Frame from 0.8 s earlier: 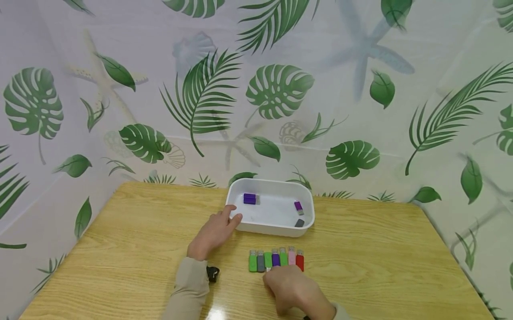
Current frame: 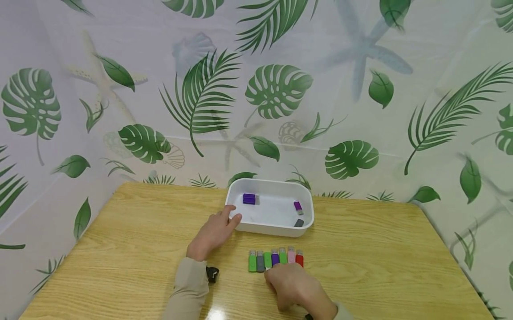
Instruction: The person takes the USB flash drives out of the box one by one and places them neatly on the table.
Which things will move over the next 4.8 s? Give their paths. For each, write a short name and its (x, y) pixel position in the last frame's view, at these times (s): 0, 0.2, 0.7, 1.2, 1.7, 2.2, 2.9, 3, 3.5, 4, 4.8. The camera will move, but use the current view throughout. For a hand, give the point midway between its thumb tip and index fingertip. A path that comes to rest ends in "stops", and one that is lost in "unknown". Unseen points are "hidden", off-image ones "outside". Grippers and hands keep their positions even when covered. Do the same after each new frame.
right hand: (284, 287) (285, 286) (284, 285) (278, 284) (274, 283) (273, 282) (273, 282) (273, 281) stops

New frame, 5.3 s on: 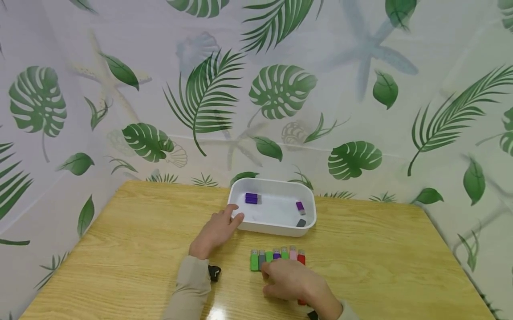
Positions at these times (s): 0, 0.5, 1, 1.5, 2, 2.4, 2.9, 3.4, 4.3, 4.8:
right hand: (272, 277) (275, 258) (293, 230) (298, 228) (301, 226) (293, 231) (283, 216) (261, 197) (258, 199) (265, 197)

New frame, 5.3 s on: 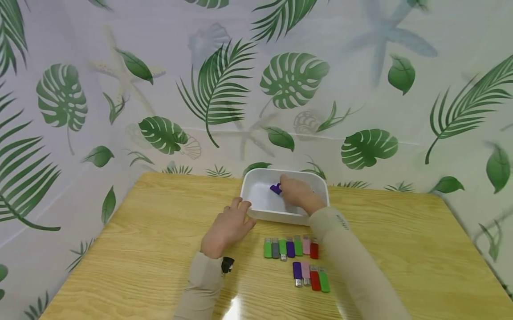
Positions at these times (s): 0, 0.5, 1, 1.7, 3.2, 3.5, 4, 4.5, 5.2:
purple USB flash drive: (280, 186) (289, 188) (309, 209) (306, 216) hidden hidden hidden hidden hidden
right hand: (287, 186) (294, 186) (307, 205) (304, 215) (272, 288) (268, 292) (274, 282) (280, 274) (282, 267)

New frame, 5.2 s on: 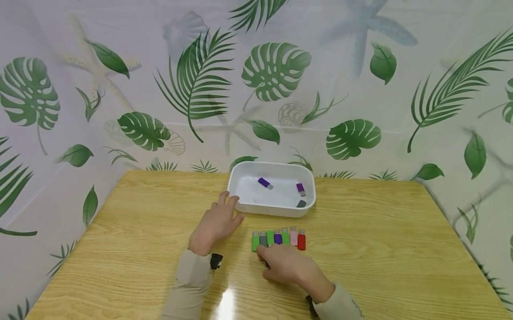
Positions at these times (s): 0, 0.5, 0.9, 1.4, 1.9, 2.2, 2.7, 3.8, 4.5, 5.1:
right hand: (270, 260) (272, 258) (275, 259) (276, 258) (274, 256) (272, 254) stops

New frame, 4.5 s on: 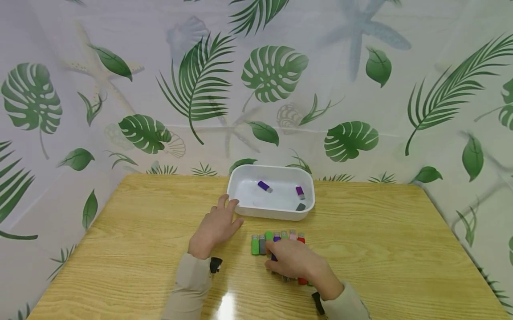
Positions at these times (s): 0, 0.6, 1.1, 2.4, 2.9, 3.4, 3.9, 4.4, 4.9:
right hand: (273, 254) (274, 253) (274, 251) (282, 232) (288, 202) (286, 192) (275, 191) (272, 188) (277, 187)

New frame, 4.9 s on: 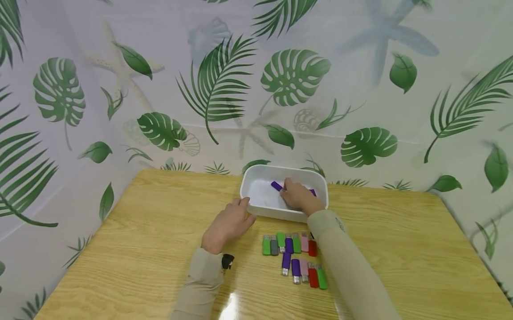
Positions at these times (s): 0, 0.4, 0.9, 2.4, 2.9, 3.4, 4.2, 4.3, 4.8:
purple USB flash drive: (278, 187) (280, 191) (282, 190) (274, 230) (273, 248) (266, 257) (258, 259) (257, 263) (261, 269)
right hand: (288, 188) (292, 193) (295, 190) (275, 215) (274, 233) (268, 246) (262, 252) (261, 256) (265, 263)

